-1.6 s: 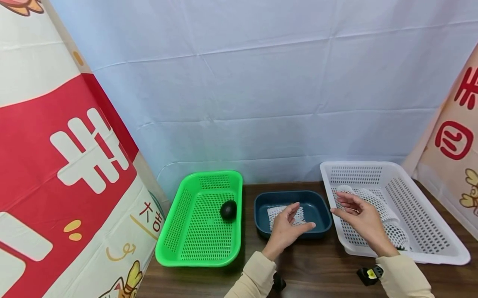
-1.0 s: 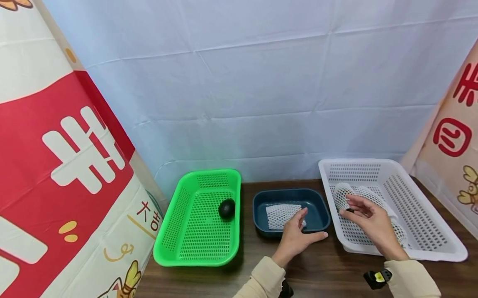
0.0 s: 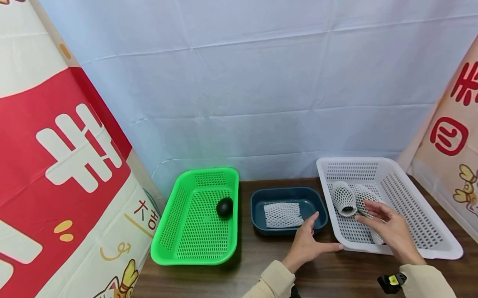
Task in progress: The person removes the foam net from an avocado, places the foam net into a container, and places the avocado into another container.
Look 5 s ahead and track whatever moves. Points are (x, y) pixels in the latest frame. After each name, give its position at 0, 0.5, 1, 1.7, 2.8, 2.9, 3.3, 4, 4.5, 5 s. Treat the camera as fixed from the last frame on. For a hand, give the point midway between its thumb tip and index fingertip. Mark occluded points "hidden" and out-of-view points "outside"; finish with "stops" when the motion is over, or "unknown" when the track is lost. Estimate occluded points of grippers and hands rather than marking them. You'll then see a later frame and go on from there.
dark green avocado: (385, 232) (385, 232) (385, 232) (385, 232) (384, 232) (384, 232) (387, 228) (395, 227) (400, 226) (399, 223)
white foam net sleeve: (378, 235) (378, 235) (378, 235) (378, 235) (381, 230) (381, 230) (385, 226) (394, 226) (398, 225) (398, 222)
left hand: (334, 225) (339, 226) (343, 225) (348, 229) (347, 226) (347, 226) (346, 226) (346, 226) (346, 226) (342, 223)
right hand: (365, 207) (378, 208) (390, 209) (395, 219) (391, 232) (391, 231) (390, 224) (399, 226) (405, 226) (410, 218)

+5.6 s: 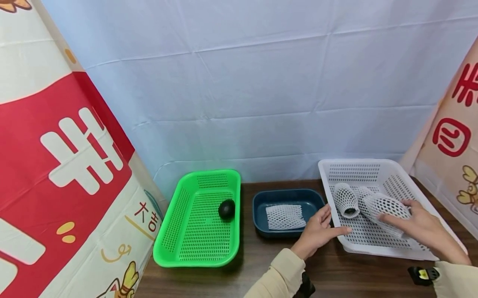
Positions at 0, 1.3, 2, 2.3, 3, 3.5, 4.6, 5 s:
dark green avocado: (390, 213) (356, 222) (352, 223) (346, 220) (331, 219) (322, 219) (306, 227) (303, 233)
white foam net sleeve: (388, 213) (355, 222) (352, 222) (347, 220) (332, 219) (323, 219) (308, 227) (304, 233)
left hand: (342, 214) (350, 217) (342, 213) (338, 212) (326, 211) (317, 213) (301, 223) (298, 230)
right hand: (400, 207) (359, 220) (359, 217) (360, 216) (345, 215) (337, 217) (322, 223) (317, 229)

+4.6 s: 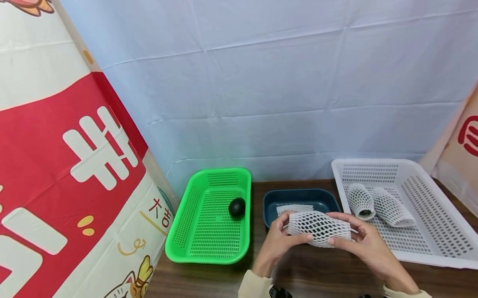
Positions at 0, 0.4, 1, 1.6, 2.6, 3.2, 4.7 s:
dark green avocado: (317, 228) (314, 234) (307, 243) (306, 256) (301, 272) (300, 276) (300, 278)
white foam net sleeve: (319, 228) (315, 234) (308, 243) (308, 256) (302, 272) (302, 276) (302, 278)
left hand: (312, 224) (308, 231) (303, 240) (302, 253) (298, 269) (297, 273) (286, 275)
right hand: (334, 225) (329, 231) (322, 241) (320, 252) (315, 269) (315, 276) (315, 278)

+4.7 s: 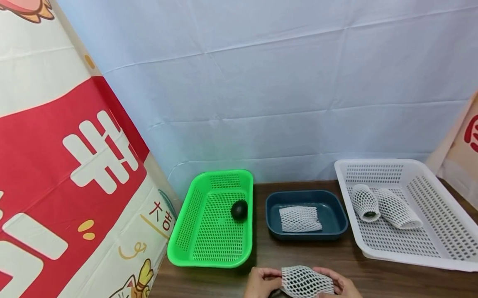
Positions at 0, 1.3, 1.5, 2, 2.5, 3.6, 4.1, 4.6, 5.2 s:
dark green avocado: (305, 281) (303, 282) (302, 282) (300, 282) (298, 283) (283, 262) (257, 238) (239, 230) (236, 229)
white foam net sleeve: (307, 281) (307, 281) (307, 281) (310, 282) (314, 284) (325, 256) (328, 229) (319, 219) (311, 212)
left hand: (290, 278) (294, 279) (293, 279) (295, 279) (296, 280) (286, 258) (262, 236) (244, 228) (241, 229)
right hand: (320, 281) (320, 280) (322, 280) (329, 282) (331, 282) (345, 243) (352, 222) (339, 212) (328, 206)

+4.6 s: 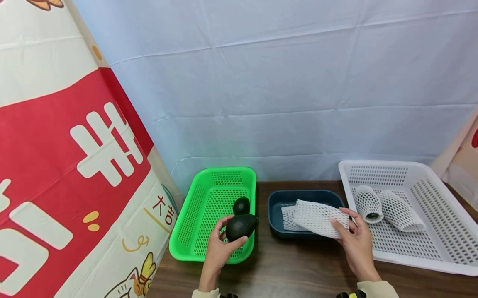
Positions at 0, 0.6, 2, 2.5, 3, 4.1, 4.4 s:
dark green avocado: (241, 227) (238, 226) (236, 231) (237, 232) (238, 234) (239, 240) (238, 241)
white foam net sleeve: (321, 219) (313, 212) (302, 215) (303, 212) (299, 215) stops
left hand: (246, 225) (243, 226) (243, 232) (243, 234) stops
right hand: (341, 213) (330, 206) (314, 210) (315, 205) (307, 213) (306, 218) (306, 218)

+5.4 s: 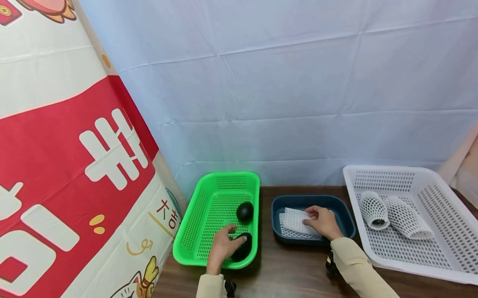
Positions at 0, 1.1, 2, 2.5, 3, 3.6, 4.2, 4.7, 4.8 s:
left hand: (247, 232) (252, 217) (274, 218) (291, 221) (305, 226) (327, 228) (350, 242) (357, 244) (358, 244)
right hand: (309, 217) (310, 208) (324, 204) (336, 201) (351, 199) (361, 199) (369, 201) (374, 201) (375, 202)

